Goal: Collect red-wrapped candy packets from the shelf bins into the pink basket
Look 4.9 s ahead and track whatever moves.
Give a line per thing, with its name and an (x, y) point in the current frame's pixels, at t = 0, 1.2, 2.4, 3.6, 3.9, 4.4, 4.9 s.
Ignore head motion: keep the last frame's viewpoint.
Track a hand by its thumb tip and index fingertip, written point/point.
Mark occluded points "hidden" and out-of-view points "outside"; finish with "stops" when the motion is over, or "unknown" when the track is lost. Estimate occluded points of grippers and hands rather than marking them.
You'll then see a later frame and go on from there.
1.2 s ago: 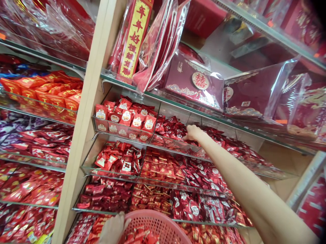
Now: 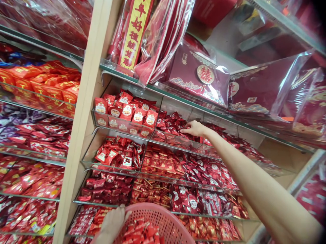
pink plastic basket: (153, 228) (151, 227) (153, 229) (152, 239) (152, 237) (153, 238) outside
handful of dark red candy packets: hidden hidden hidden hidden (174, 122) (175, 123) (174, 186)
right hand: (181, 131)/(186, 131) (181, 132)/(178, 119) (181, 122)/(183, 115) (168, 133)/(172, 129) (168, 131)/(172, 128) (171, 125)/(170, 120) (172, 194)/(167, 174)

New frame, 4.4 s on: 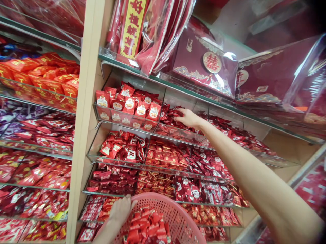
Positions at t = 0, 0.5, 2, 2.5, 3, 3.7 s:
pink plastic basket: (158, 223) outside outside outside stops
handful of dark red candy packets: (178, 115) (178, 177) hidden hidden hidden hidden
right hand: (174, 118)/(173, 113) (177, 185)/(171, 166) outside/(125, 243) outside outside outside/(125, 227)

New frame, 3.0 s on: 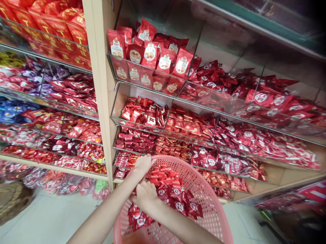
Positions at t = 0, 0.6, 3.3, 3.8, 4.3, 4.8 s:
pink plastic basket: (171, 208) (171, 208) (172, 175) (171, 169) stops
right hand: (132, 195)/(136, 186) (147, 184)/(146, 174) unknown

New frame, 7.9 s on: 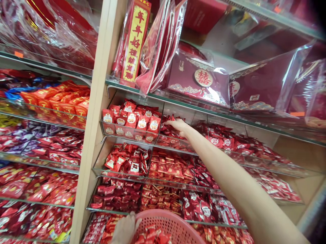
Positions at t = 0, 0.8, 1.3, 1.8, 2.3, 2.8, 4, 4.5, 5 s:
pink plastic basket: (163, 231) (164, 234) (165, 235) outside outside outside outside outside outside
handful of red candy packets: hidden (173, 126) (173, 128) (200, 138) outside outside hidden hidden hidden
right hand: (164, 123)/(167, 122) (162, 123)/(164, 123) (161, 124)/(162, 122) (187, 141)/(187, 136) outside/(155, 229) outside outside outside outside

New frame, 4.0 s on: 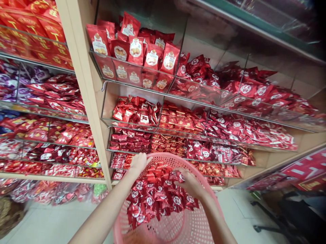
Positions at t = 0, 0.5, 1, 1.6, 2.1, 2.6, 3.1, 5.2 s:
pink plastic basket: (169, 205) (167, 204) (166, 205) (168, 206) (170, 205) (169, 204) (169, 182) (168, 166)
right hand: (175, 183)/(172, 172) (187, 189)/(181, 175) (187, 192)/(180, 179) (166, 191)/(165, 181) (157, 188)/(160, 181) (155, 193)/(156, 181) (178, 149)/(175, 142) (189, 76)/(193, 76)

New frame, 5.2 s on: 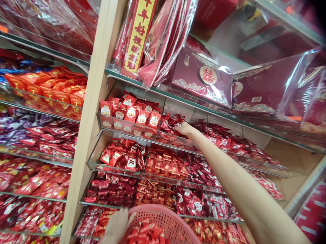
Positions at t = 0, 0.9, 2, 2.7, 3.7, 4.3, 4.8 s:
pink plastic basket: (155, 228) (156, 224) (158, 231) outside outside stops
small handful of red candy packets: hidden hidden (185, 129) (197, 132) outside stops

